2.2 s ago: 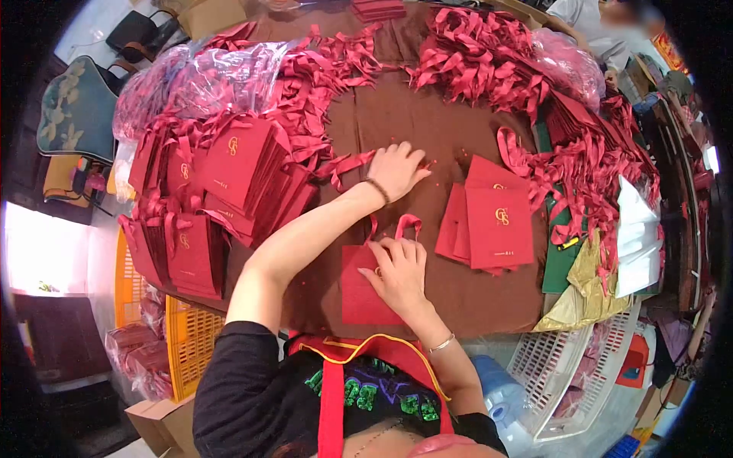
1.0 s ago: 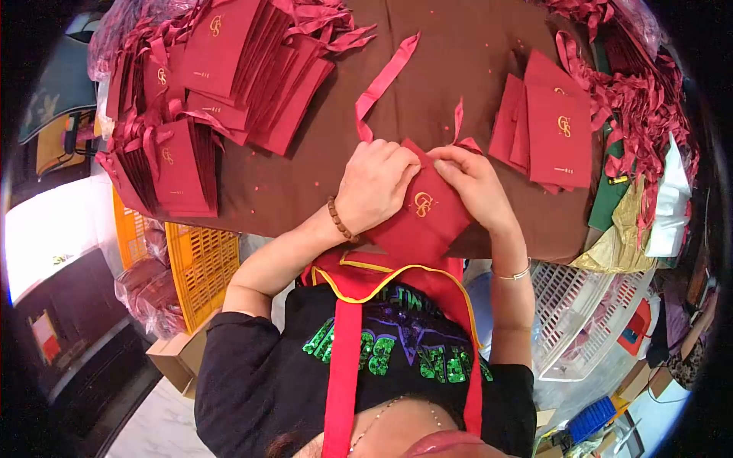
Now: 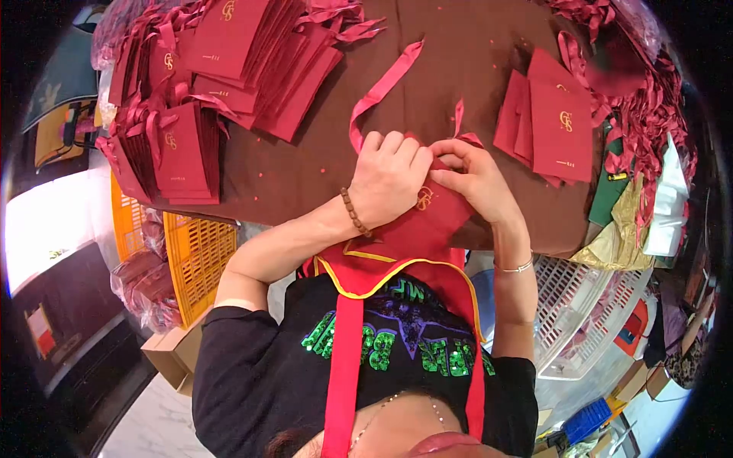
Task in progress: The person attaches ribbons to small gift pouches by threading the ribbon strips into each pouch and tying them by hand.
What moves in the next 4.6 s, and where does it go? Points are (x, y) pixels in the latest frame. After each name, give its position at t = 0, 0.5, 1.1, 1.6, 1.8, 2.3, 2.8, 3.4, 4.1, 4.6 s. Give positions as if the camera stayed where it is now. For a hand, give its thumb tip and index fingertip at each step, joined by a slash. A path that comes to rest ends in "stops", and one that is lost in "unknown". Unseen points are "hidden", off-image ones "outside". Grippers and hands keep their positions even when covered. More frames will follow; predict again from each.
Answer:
red gift pouch with gold logo: (421, 210) (403, 231) (389, 240) (392, 253) (398, 254) (408, 246) (425, 254) (426, 189) (392, 195) (400, 199)
red satin ribbon strip: (369, 101) (378, 101) (386, 109) (399, 158) (400, 153) (338, 229) (373, 212) (346, 153) (350, 152) (343, 152)
left hand: (420, 167)/(419, 164) (407, 206)/(405, 190) (382, 189)/(381, 187) (363, 227)/(362, 226) (379, 209)/(381, 209) (395, 121)/(397, 108) (373, 181)/(387, 164) (278, 196)/(289, 149) (324, 125)/(339, 121) (398, 161)/(400, 145)
right hand: (434, 179)/(427, 154) (421, 207)/(416, 188) (393, 221)/(399, 204) (384, 242)/(387, 228) (391, 233)/(393, 220) (400, 219)/(404, 203) (433, 219)/(437, 206) (431, 140)/(437, 127) (417, 180)/(435, 142) (425, 185)/(427, 149)

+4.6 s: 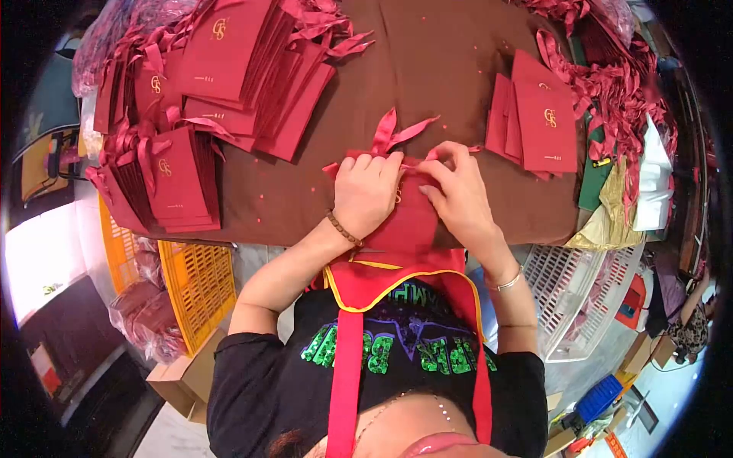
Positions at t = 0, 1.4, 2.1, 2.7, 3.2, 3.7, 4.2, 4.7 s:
red gift pouch with gold logo: (403, 208) (391, 224) (381, 211) (389, 247) (385, 249) (383, 240) (387, 248) (390, 230)
red satin ribbon strip: (344, 167) (343, 190) (349, 181) (400, 237) (423, 206) (379, 256) (386, 245) (407, 203)
left hand: (398, 172)/(398, 156) (404, 212)/(394, 212) (415, 211)/(407, 213) (411, 212)/(414, 191) (410, 208)/(417, 176) (380, 174)/(381, 151) (418, 208)/(406, 199) (365, 152)/(365, 127)
right hand: (425, 192)/(425, 158) (429, 209)/(425, 202) (438, 206)/(435, 201) (422, 242)/(423, 229) (418, 231)/(423, 224) (419, 235)/(421, 227) (411, 234)/(419, 219) (425, 227)/(447, 177)

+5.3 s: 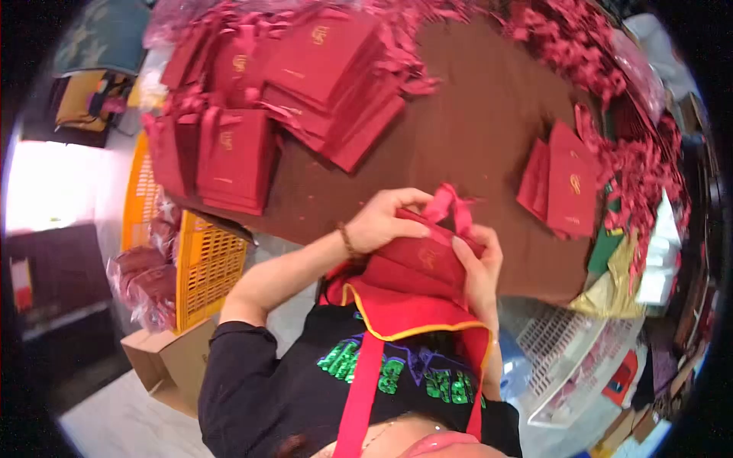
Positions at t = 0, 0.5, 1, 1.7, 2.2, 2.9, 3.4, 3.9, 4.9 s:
red gift pouch with gold logo: (421, 259) (412, 279) (409, 274) (229, 146) stops
red gift pouch with gold logo: (573, 190) (573, 190) (573, 190) (573, 190) (573, 190) (573, 194) (515, 202) (470, 222) (454, 257)
red satin ribbon strip: (435, 232) (436, 244) (438, 237) (224, 108) hidden hidden hidden hidden hidden
left hand: (426, 233)/(438, 206) (406, 257)/(422, 237) (416, 254)/(420, 234) (260, 161)/(243, 136) (302, 131)/(297, 105) (555, 183)/(558, 143) (491, 102)/(493, 101) (466, 44)/(465, 43) (432, 235)/(435, 223)
right hand: (454, 240)/(463, 228) (463, 245)/(477, 240) (465, 241)/(482, 232) (450, 333)/(452, 308) unknown

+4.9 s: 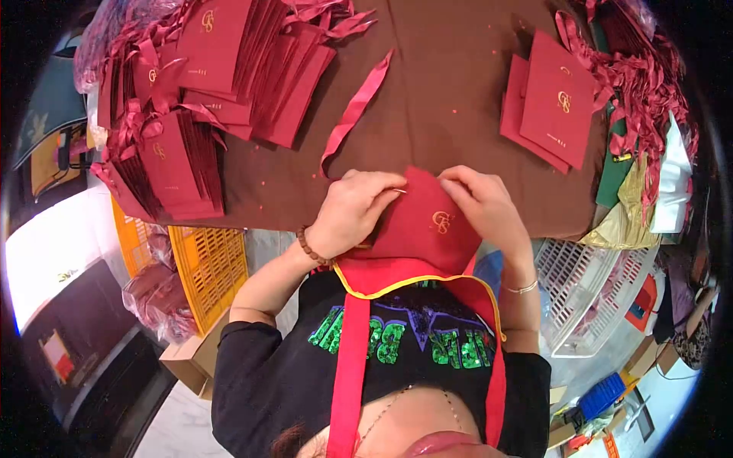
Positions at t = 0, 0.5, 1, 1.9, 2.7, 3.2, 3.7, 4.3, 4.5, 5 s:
red gift pouch with gold logo: (426, 220) (426, 224) (426, 222) (426, 223) (423, 226) (422, 227) (420, 236) (411, 234) (402, 240) (398, 236)
red satin ribbon strip: (353, 112) (351, 113) (356, 110) (362, 105) (361, 111) (362, 112) (373, 120) (368, 113) (369, 120) (366, 237)
left hand: (397, 198)/(397, 184) (409, 192)/(410, 189) (410, 186)/(409, 186) (404, 178)/(406, 174) (403, 189)/(402, 190) (407, 192)/(408, 191) (411, 212)/(409, 206) (400, 190)/(404, 175) (395, 193)/(422, 157) (398, 229)/(436, 198)
right hand: (446, 185)/(444, 179) (438, 184)/(431, 184) (436, 195)/(428, 177) (441, 196)/(428, 182) (434, 196)/(421, 186) (435, 196)/(421, 186) (428, 200)/(420, 187) (424, 208)/(426, 194) (412, 220)/(413, 204) (410, 238)/(410, 226)

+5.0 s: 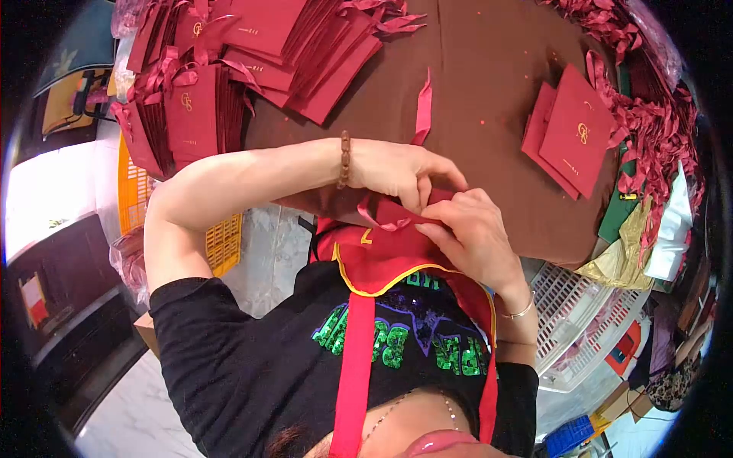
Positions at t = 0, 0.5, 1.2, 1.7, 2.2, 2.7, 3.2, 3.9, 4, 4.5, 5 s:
red gift pouch with gold logo: (412, 229) (430, 208) (419, 227) (425, 225) (436, 227) (440, 228) (441, 231) (411, 241) stops
red satin ribbon strip: (384, 222) (394, 181) (436, 154) (438, 156) (423, 161) (390, 175) (391, 181) (402, 230) (399, 233) (399, 227) (396, 256)
left hand: (417, 219)/(455, 198) (422, 104)/(415, 89) (435, 184)/(437, 183) (435, 191)/(444, 182) (446, 203)/(454, 198) (447, 202)/(473, 176) (456, 218)/(474, 192) (431, 222)/(425, 223) (432, 228)/(425, 227) (437, 217)/(431, 218) (462, 180)/(453, 180)
right hand: (427, 230)/(429, 218) (448, 184)/(452, 170) (452, 218)/(462, 197) (469, 212)/(469, 206) (469, 209)/(466, 204) (472, 211)/(469, 203) (477, 217)/(474, 209) (450, 237)/(452, 227) (449, 239)/(452, 229) (448, 228)/(452, 219) (443, 232)/(447, 227)

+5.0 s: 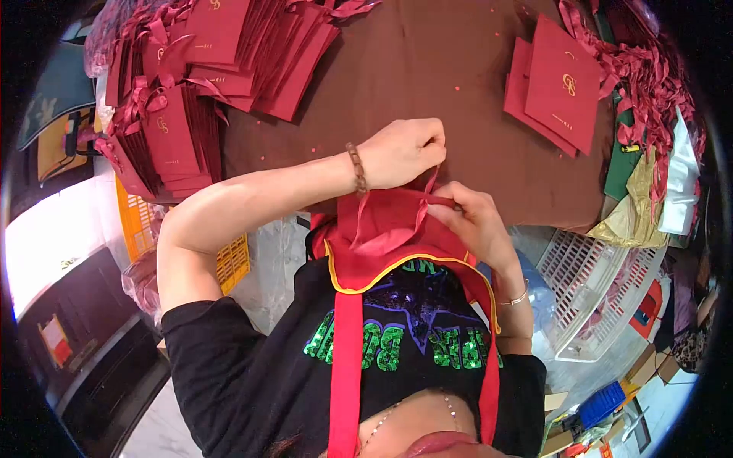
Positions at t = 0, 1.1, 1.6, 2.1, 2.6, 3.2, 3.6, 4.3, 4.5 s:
red gift pouch with gold logo: (392, 222) (466, 167) (412, 75) (405, 86) (412, 104) (417, 120) (419, 135) stops
red satin ribbon strip: (384, 242) (447, 71) (414, 7) (407, 12) (414, 25) (415, 36) (413, 47) (415, 50) (415, 53)
red satin ribbon strip: hidden hidden hidden outside (250, 94) (331, 149) (330, 169) (327, 177) (327, 177)
left hand: (441, 151)/(433, 153) (433, 103)/(422, 59) outside outside outside (392, 64)/(398, 64) (401, 83)/(401, 77) (402, 89)/(402, 82) (404, 90)/(403, 83)
right hand: (430, 209)/(434, 204) (492, 133)/(498, 101) (446, 118)/(443, 98) (409, 79)/(416, 27) (428, 63)/(423, 56) (436, 78)/(427, 70) (433, 97)/(424, 83) (430, 101)/(418, 83) (431, 103)/(423, 88)

